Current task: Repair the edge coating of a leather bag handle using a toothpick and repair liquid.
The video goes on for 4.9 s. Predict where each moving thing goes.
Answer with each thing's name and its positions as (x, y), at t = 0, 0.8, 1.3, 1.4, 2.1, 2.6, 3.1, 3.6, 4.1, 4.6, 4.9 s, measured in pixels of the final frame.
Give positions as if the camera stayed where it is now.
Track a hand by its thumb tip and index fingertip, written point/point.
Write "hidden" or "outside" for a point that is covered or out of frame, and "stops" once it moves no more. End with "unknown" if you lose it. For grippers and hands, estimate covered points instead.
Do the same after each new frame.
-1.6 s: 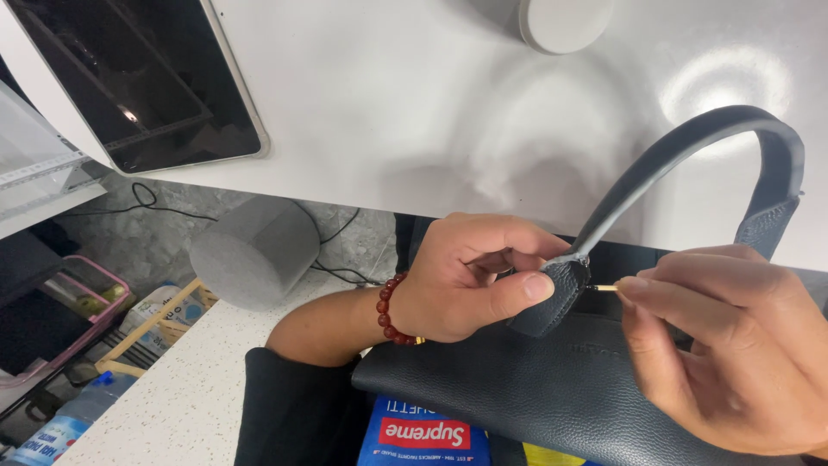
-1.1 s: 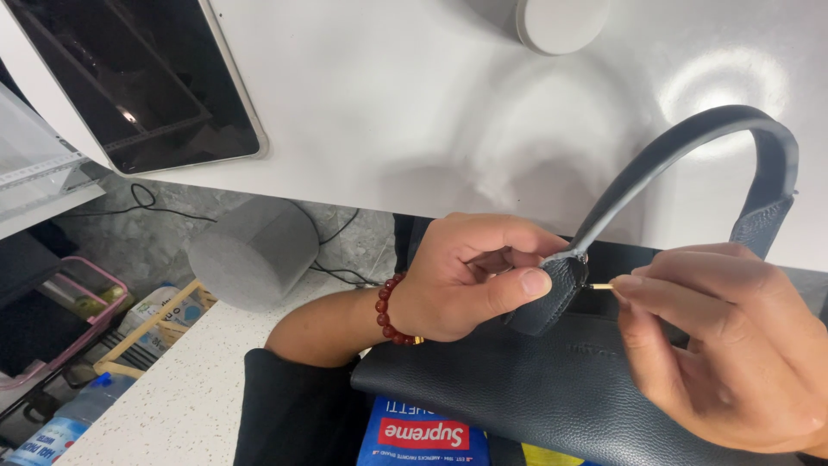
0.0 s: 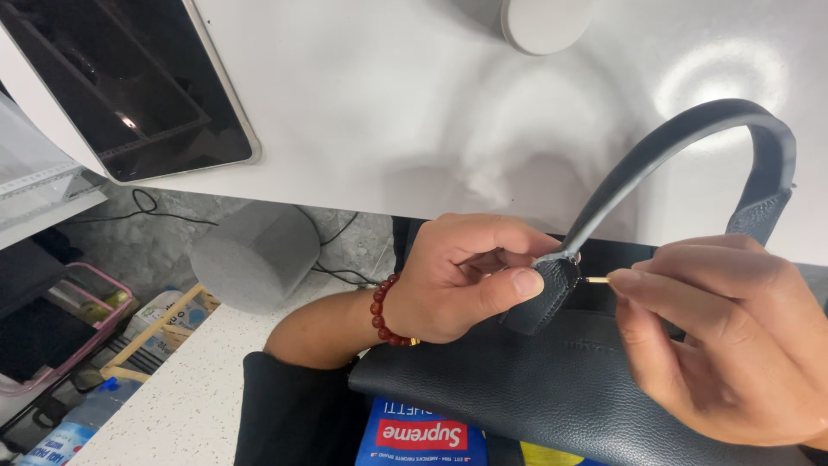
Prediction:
black leather handbag: (585, 329) (592, 336) (597, 337) (601, 338) (597, 335) (593, 333) (592, 335) (592, 335) (590, 335) (583, 335) (579, 332)
wooden toothpick: (602, 280) (603, 305) (604, 308) (602, 306) (596, 298) (592, 299) (599, 299) (604, 295) (603, 297) (603, 294) (605, 290)
left hand: (529, 281)/(554, 261) (532, 289)/(552, 276) (533, 287)/(554, 282) (532, 284)/(553, 282) (534, 284)/(558, 275) (531, 283)/(554, 270) (526, 286)/(549, 276) (527, 287)/(550, 271) stops
right hand: (623, 285)/(634, 269) (622, 308)/(639, 292) (624, 310)/(638, 293) (626, 308)/(636, 290) (611, 291)/(620, 273) (601, 291)/(615, 272) (616, 292)/(623, 276) (623, 298)/(632, 278) (623, 299)/(627, 278) (626, 296)/(630, 276) (630, 291)/(630, 272)

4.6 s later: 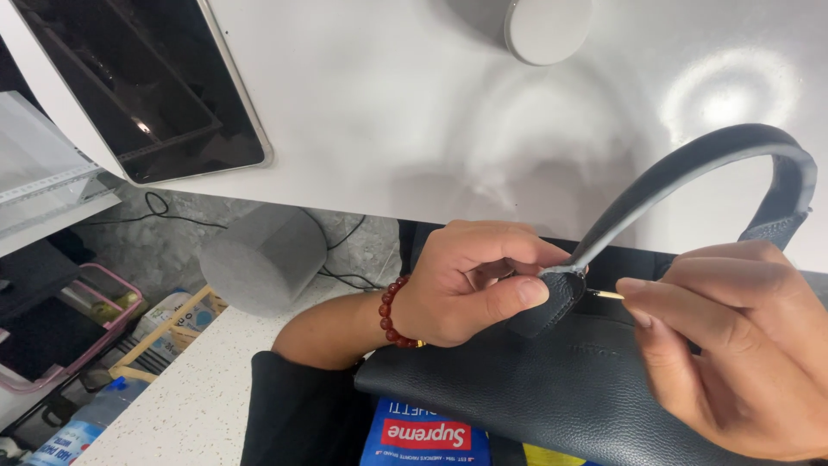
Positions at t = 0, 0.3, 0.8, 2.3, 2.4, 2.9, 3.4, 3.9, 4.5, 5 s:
black leather handbag: (593, 335) (589, 332) (590, 333) (612, 340) (612, 340) (613, 339) (606, 329) (598, 332) stops
wooden toothpick: (613, 295) (615, 291) (610, 293) (601, 283) (598, 279) (599, 283) (589, 279) stops
left hand: (535, 290)/(558, 264) (536, 291)/(557, 269) (535, 287)/(558, 265) (537, 242)/(570, 244) (537, 241)/(573, 244) (542, 238)/(580, 248) (539, 237)/(572, 253) (540, 239)/(571, 257) stops
right hand: (636, 298)/(641, 276) (641, 293)/(641, 273) (637, 297)/(638, 275) (628, 288)/(630, 266) (627, 286)/(626, 265) (631, 285)/(623, 267) (617, 275)/(610, 259) (615, 279)/(600, 259) (618, 272)/(608, 253) (620, 276)/(609, 261)

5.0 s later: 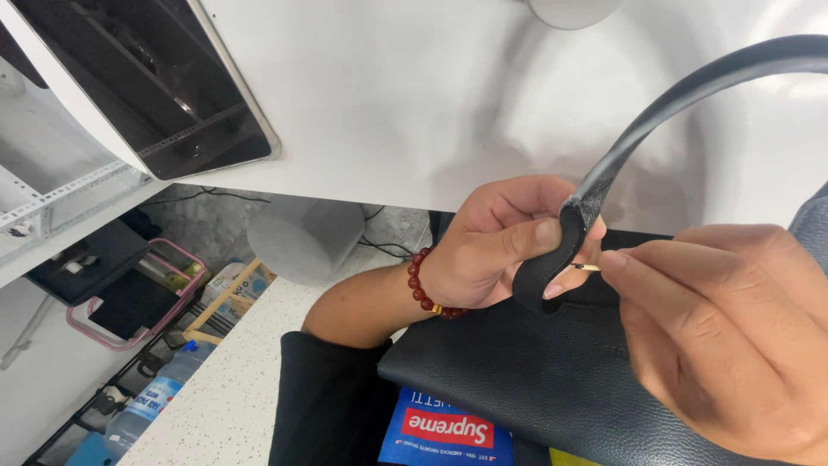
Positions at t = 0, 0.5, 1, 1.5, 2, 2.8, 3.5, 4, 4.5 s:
black leather handbag: (607, 329) (606, 328) (604, 329) (588, 330) stops
wooden toothpick: (593, 268) (592, 268) (587, 273) (584, 277) (581, 281) (588, 279) (577, 286) stops
left hand: (546, 227)/(583, 239) (549, 227)/(582, 238) (547, 228)/(584, 235) (539, 231)/(578, 231) (536, 232)/(575, 228) (536, 236)/(575, 232) (540, 227)/(577, 223) stops
right hand: (636, 259)/(615, 246) (632, 264)/(613, 246) (622, 267)/(608, 252) (616, 283)/(603, 261) (609, 292)/(598, 272) (613, 286)/(605, 264) (603, 296)/(600, 274) (600, 297)/(597, 272) (605, 292)/(599, 273)

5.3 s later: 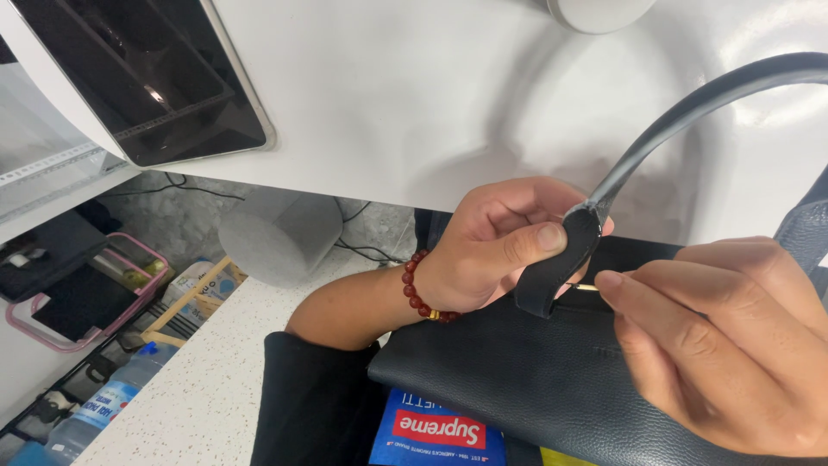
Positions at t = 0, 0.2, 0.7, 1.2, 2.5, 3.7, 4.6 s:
black leather handbag: (603, 333) (604, 333) (604, 332) (607, 334) (602, 332) (598, 333) (630, 340)
left hand: (555, 232)/(590, 232) (554, 234)/(589, 233) (558, 228)/(593, 228) (556, 229)/(594, 228) (558, 242)/(589, 234) (560, 243)/(591, 235) (548, 220)/(572, 201)
right hand: (618, 299)/(614, 277) (613, 301)/(611, 277) (614, 293)/(615, 275) (635, 289)/(624, 267) (611, 304)/(620, 291) (608, 307)/(613, 299) (827, 339)/outside

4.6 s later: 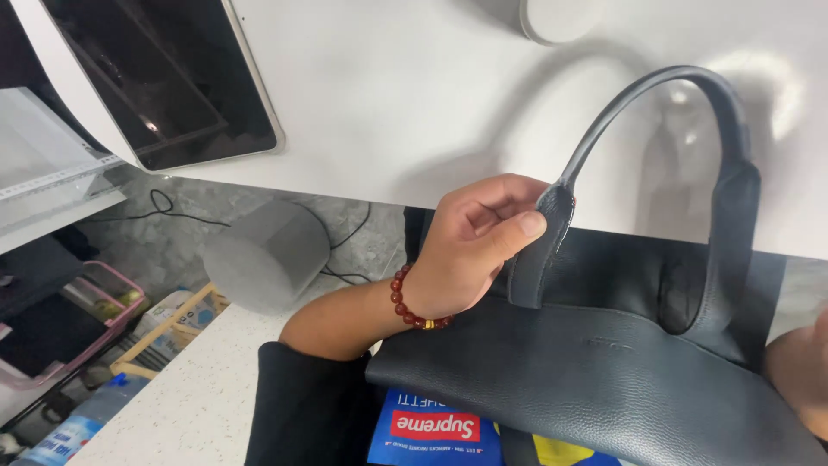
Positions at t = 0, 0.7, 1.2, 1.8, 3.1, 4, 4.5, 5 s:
black leather handbag: (608, 326) (581, 329) (583, 326) (577, 323) (575, 321) (615, 334) (648, 350) (650, 353)
wooden toothpick: hidden outside (636, 309) (584, 295) (588, 289) (803, 275) (748, 334) (701, 385)
left hand: (535, 220)/(554, 206) (554, 275)/(572, 232) (549, 272)/(567, 232) (554, 290)/(562, 250) (552, 291)/(560, 251) (534, 241)/(565, 220) (523, 255)/(557, 249) (546, 266)/(575, 243)
right hand: (769, 347)/(777, 345) outside (636, 302)/(647, 286) (587, 283)/(600, 267) (585, 282)/(601, 267) outside/(827, 275) unknown

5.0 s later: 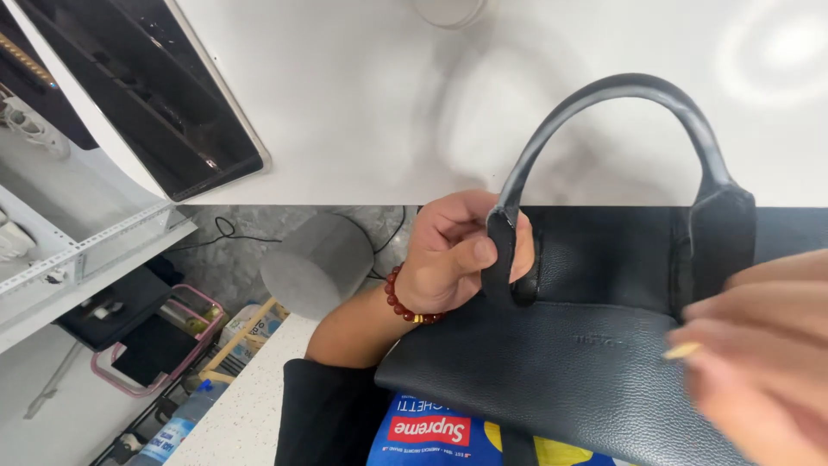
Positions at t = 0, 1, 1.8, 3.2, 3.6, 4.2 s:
black leather handbag: (600, 322) (562, 315) (586, 316) (590, 314) (602, 317) (571, 309)
wooden toothpick: (682, 351) (548, 291) (669, 291) hidden hidden (662, 335)
left hand: (483, 250)/(515, 222) (497, 264)/(522, 234) (487, 238)/(522, 217) (483, 236)/(525, 230) (507, 272)/(531, 244) (509, 301)/(505, 254)
right hand: (697, 340)/(701, 323) (561, 305)/(563, 283) (662, 306)/(674, 293) unknown

